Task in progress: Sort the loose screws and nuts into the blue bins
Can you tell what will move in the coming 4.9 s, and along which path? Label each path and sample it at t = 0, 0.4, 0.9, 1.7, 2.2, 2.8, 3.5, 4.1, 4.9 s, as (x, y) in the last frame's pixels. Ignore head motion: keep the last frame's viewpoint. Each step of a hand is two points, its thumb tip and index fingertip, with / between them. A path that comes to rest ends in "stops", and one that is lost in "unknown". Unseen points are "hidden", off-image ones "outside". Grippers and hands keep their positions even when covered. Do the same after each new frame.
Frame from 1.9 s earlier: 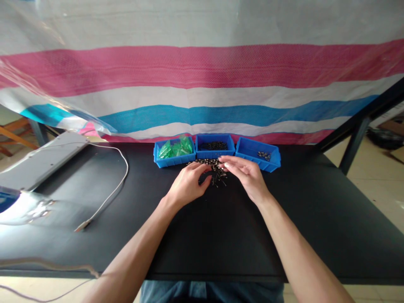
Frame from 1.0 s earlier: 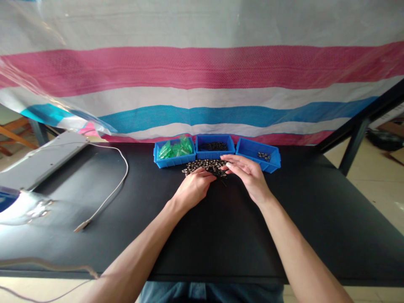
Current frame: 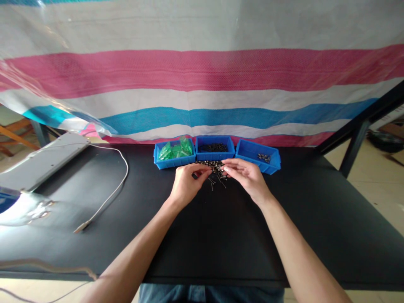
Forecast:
bunch of small black screws: (222, 168) (216, 174) (220, 167) (221, 169) (216, 175) (224, 168) (224, 168) (215, 174) (223, 168)
left hand: (210, 171)/(212, 170) (216, 172)/(213, 173) (194, 184)/(201, 181) (215, 175)/(212, 178) (216, 170)/(213, 183) (213, 184)/(214, 187) (201, 174)/(214, 168) (216, 169)/(212, 175) (209, 182)/(210, 184)
right hand: (224, 168)/(222, 162) (216, 178)/(216, 171) (224, 167)/(226, 146) (223, 168)/(221, 163) (219, 176)/(218, 172) (228, 164)/(227, 153) (228, 165)/(226, 156) (215, 179)/(215, 172) (227, 166)/(228, 148)

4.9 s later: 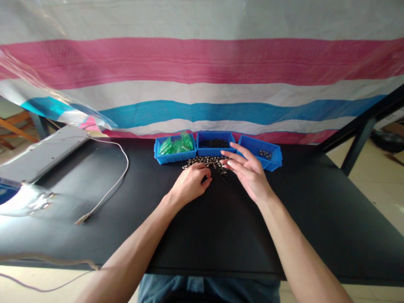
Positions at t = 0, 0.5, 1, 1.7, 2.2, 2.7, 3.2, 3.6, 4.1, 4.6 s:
bunch of small black screws: (224, 163) (224, 165) (219, 170) (226, 166) (223, 163) (224, 164) (216, 173) (222, 165) (227, 174) (217, 171)
left hand: (210, 178)/(211, 180) (204, 176)/(208, 177) (216, 169)/(205, 164) (211, 168)/(215, 166) (208, 168)/(212, 168) (211, 165)/(212, 167) (215, 171)/(214, 169) (210, 175)/(214, 174) (211, 175)/(210, 177) (211, 173)/(213, 169)
right hand: (228, 161)/(230, 144) (229, 162)/(227, 152) (219, 171)/(218, 168) (225, 162)/(224, 166) (232, 158)/(226, 148) (228, 160)/(224, 156) (217, 176)/(216, 170) (227, 167)/(224, 153) (224, 179)/(228, 172) (218, 173)/(216, 167)

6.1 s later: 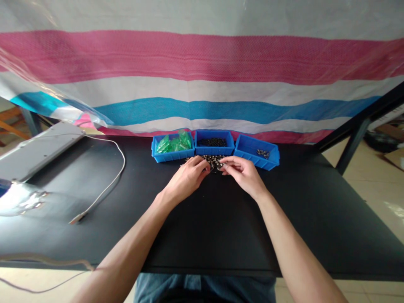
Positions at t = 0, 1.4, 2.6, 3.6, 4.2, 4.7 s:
left hand: (208, 170)/(209, 172) (202, 168)/(203, 171) (205, 172)/(212, 165) (205, 163)/(215, 163) (212, 161)/(207, 170) (217, 165)/(212, 176)
right hand: (222, 165)/(219, 162) (232, 155)/(224, 152) (224, 165)/(224, 147) (230, 159)/(225, 149) (220, 168)/(218, 160) (217, 170)/(216, 167)

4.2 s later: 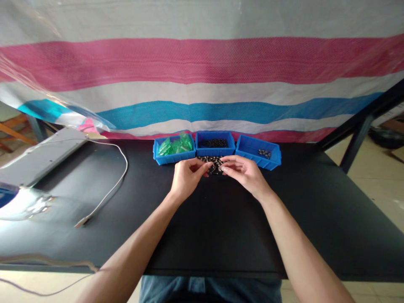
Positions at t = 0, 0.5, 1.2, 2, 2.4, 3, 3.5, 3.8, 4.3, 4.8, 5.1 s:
left hand: (213, 162)/(208, 172) (218, 166)/(214, 177) (214, 175)/(215, 178) (212, 169)/(211, 164) (212, 175)/(212, 158) (210, 168)/(214, 167) (212, 175)/(213, 166) (207, 173)/(209, 176) (212, 168)/(211, 167) (212, 171)/(208, 167) (213, 175)/(211, 168)
right hand: (221, 169)/(219, 161) (218, 172)/(217, 168) (227, 161)/(224, 151) (224, 165)/(222, 159) (218, 174)/(215, 166) (219, 172)/(216, 166) (220, 170)/(219, 170) (229, 159)/(226, 145) (227, 159)/(224, 156) (218, 175)/(217, 167) (218, 175)/(217, 171)

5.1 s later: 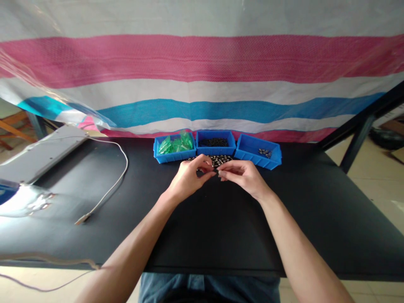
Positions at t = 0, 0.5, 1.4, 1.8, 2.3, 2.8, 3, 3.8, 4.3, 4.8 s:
bunch of small black screws: (218, 171) (231, 162) (231, 164) (230, 162) (225, 163) (217, 171) (217, 171) (243, 153) (220, 165) (218, 168)
left hand: (214, 173)/(212, 167) (219, 177)/(221, 169) (214, 173)/(217, 172) (209, 173)/(214, 170) (206, 170)/(211, 167) (216, 171)/(205, 162) (217, 171)/(206, 161) (212, 173)/(213, 177) (216, 164)/(208, 163) (219, 164)/(209, 164)
right hand: (219, 173)/(218, 170) (231, 163)/(223, 153) (233, 166)/(227, 156) (230, 164)/(225, 157) (227, 164)/(222, 160) (219, 175)/(216, 169) (220, 176)/(216, 169) (250, 150)/(250, 143) (221, 167)/(218, 161) (221, 169)/(219, 164)

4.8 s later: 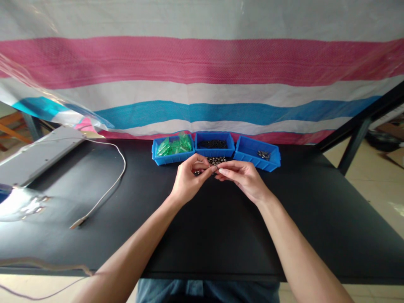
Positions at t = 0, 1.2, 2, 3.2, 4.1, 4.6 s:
bunch of small black screws: (217, 170) (236, 158) (216, 167) (219, 167) (225, 159) (227, 160)
left hand: (218, 167)/(208, 166) (201, 170)/(208, 168) (208, 160)/(208, 169) (208, 167)/(208, 168) (217, 182)/(223, 180) (205, 173)/(211, 173)
right hand: (220, 171)/(218, 167) (240, 153)/(239, 148) (216, 170)/(215, 165) (218, 169)/(216, 163) (235, 155)/(232, 143) (237, 155)/(231, 149)

